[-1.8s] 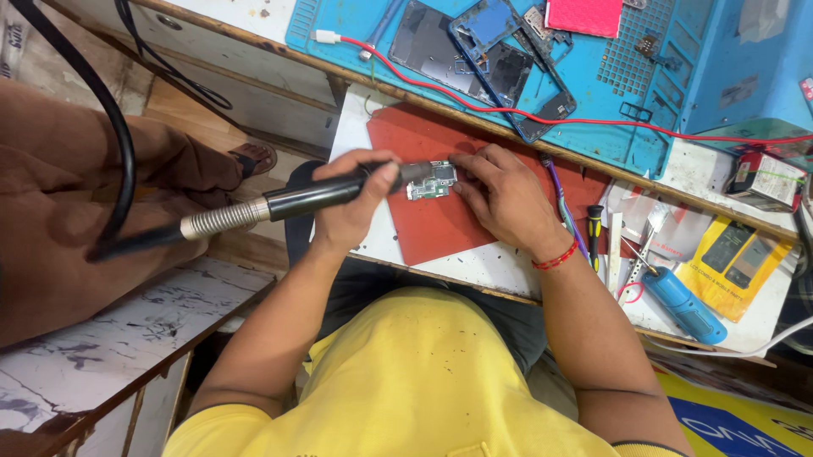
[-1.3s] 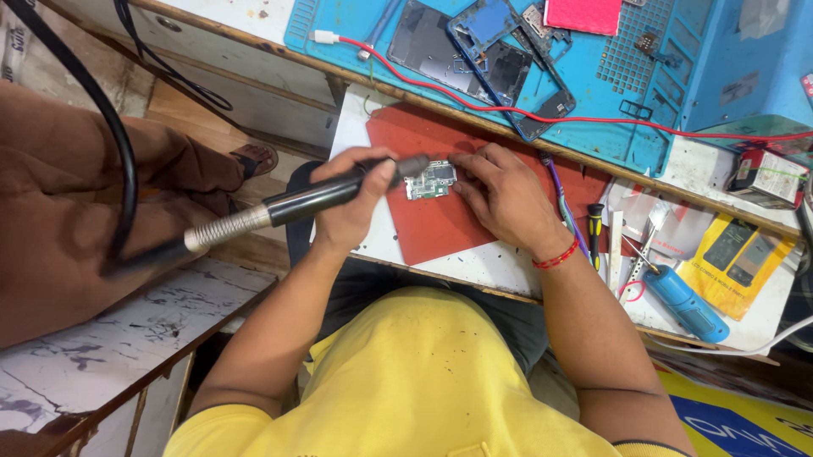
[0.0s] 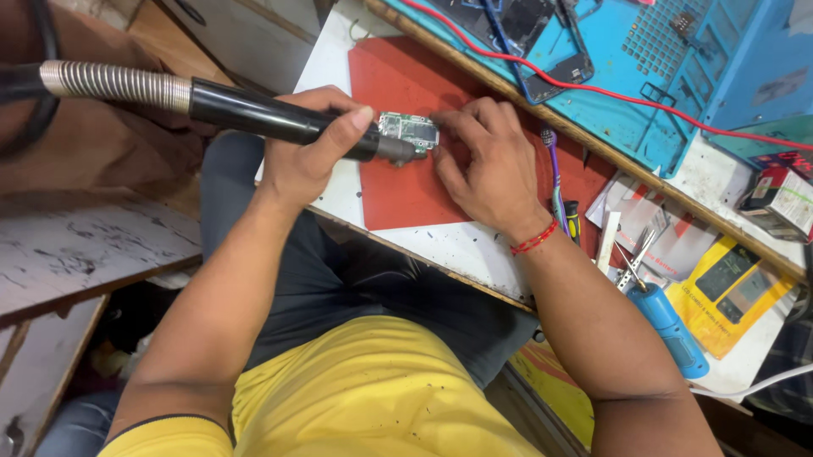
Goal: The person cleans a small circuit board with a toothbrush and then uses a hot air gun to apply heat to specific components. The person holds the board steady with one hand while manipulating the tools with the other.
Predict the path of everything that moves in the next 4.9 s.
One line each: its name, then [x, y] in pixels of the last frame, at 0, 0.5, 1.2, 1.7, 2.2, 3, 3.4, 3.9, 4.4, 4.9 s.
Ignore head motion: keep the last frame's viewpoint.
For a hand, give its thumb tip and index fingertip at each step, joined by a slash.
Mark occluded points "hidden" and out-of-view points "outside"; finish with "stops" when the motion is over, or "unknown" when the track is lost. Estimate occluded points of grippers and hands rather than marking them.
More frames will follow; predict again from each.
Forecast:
black hot air gun with metal nozzle and spring: [260, 117] [240, 132] [242, 142] [255, 166] [258, 163] [246, 156] [257, 158] [242, 157] [238, 160] [295, 178]
left hand: [355, 109]/[364, 120] [339, 114]/[348, 118] [350, 133]/[350, 118] [361, 153]/[359, 136] [360, 140]/[358, 128] [354, 126]/[347, 116] [356, 132]/[352, 121] [351, 132]/[344, 119] [339, 134]/[335, 123] [327, 164]/[326, 158]
right hand: [443, 152]/[437, 123] [446, 157]/[438, 127] [438, 161]/[429, 125] [440, 162]/[431, 130] [443, 152]/[432, 125] [442, 156]/[432, 123] [440, 150]/[432, 124] [434, 148]/[426, 120] [433, 153]/[423, 125] [430, 168]/[420, 124]

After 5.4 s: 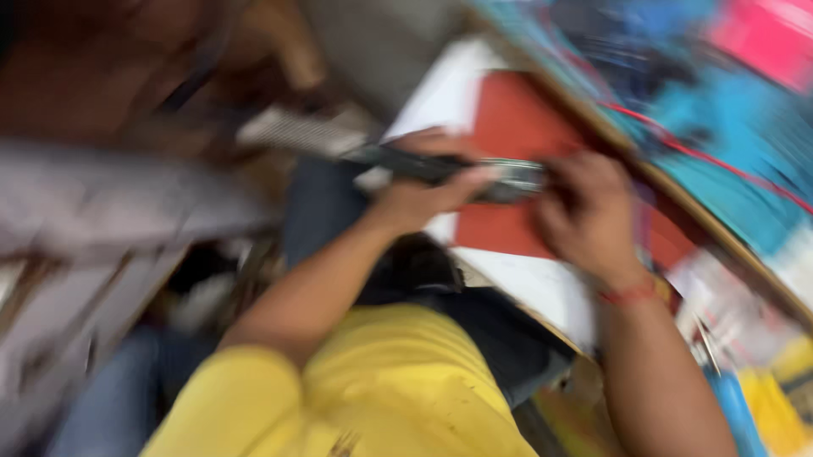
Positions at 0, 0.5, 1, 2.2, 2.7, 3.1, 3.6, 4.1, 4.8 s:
black hot air gun with metal nozzle and spring: [413, 165] [402, 143] [391, 153] [371, 155] [360, 150] [369, 150] [355, 144] [355, 152] [364, 151]
left hand: [479, 182]/[476, 177] [466, 154]/[466, 153] [475, 159]/[472, 148] [467, 154]/[465, 142] [456, 136]/[456, 127] [463, 140]/[462, 136] [452, 140]/[455, 134] [444, 149]/[449, 147] [455, 149]/[455, 145]
right hand: [548, 194]/[541, 163] [527, 178]/[526, 159] [545, 178]/[540, 153] [538, 178]/[535, 149] [538, 205]/[552, 215] [518, 416]/[534, 417] [499, 387]/[502, 383] [504, 357]/[491, 349] [533, 191]/[529, 150]

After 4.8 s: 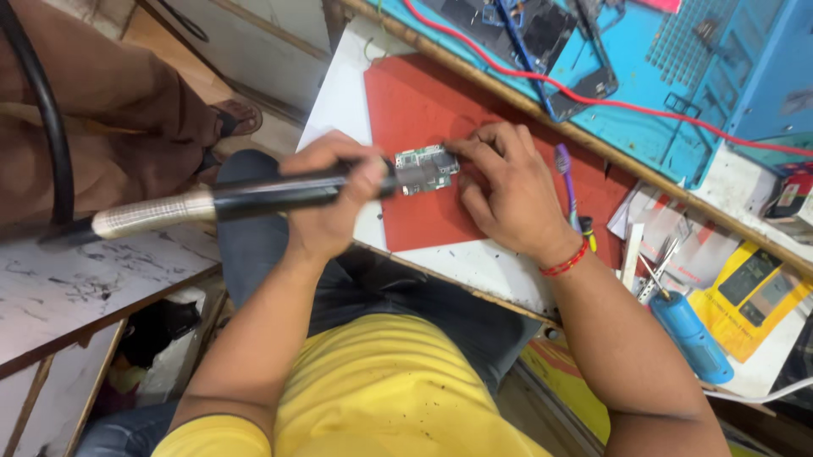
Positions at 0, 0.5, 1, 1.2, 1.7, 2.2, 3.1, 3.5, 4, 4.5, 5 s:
black hot air gun with metal nozzle and spring: [277, 194] [280, 194] [278, 191] [267, 184] [264, 189] [274, 191] [255, 186] [273, 198] [275, 193] [272, 195] [271, 200]
left hand: [376, 167]/[376, 159] [383, 173]/[379, 158] [381, 162]/[372, 145] [377, 153]/[369, 143] [370, 153]/[364, 140] [379, 168]/[374, 149] [362, 147]/[358, 137] [375, 160]/[365, 143] [379, 162]/[373, 149] [384, 165]/[373, 146] [386, 164]/[373, 144]
right hand: [470, 183]/[454, 143] [465, 174]/[463, 135] [464, 175]/[455, 137] [464, 175]/[452, 138] [458, 177]/[454, 140] [457, 183]/[451, 147] [462, 171]/[452, 137] stops

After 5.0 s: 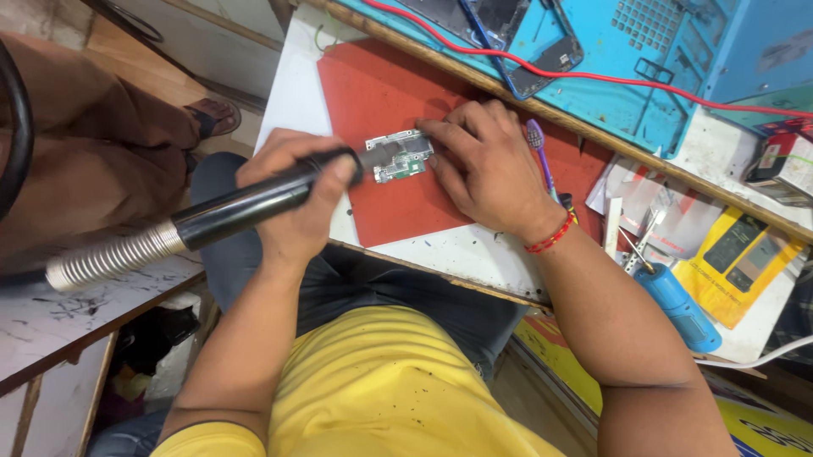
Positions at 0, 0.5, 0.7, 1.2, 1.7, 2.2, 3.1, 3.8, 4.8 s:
black hot air gun with metal nozzle and spring: [239, 209] [219, 197] [241, 205] [230, 200] [246, 203] [244, 208] [268, 208] [240, 200] [227, 202]
left hand: [354, 160]/[340, 141] [331, 145]/[322, 129] [352, 162]/[338, 141] [338, 152]/[324, 131] [348, 154]/[336, 136] [338, 155]/[329, 136] [367, 173]/[347, 146] [343, 161]/[331, 140] [334, 169]/[323, 146]

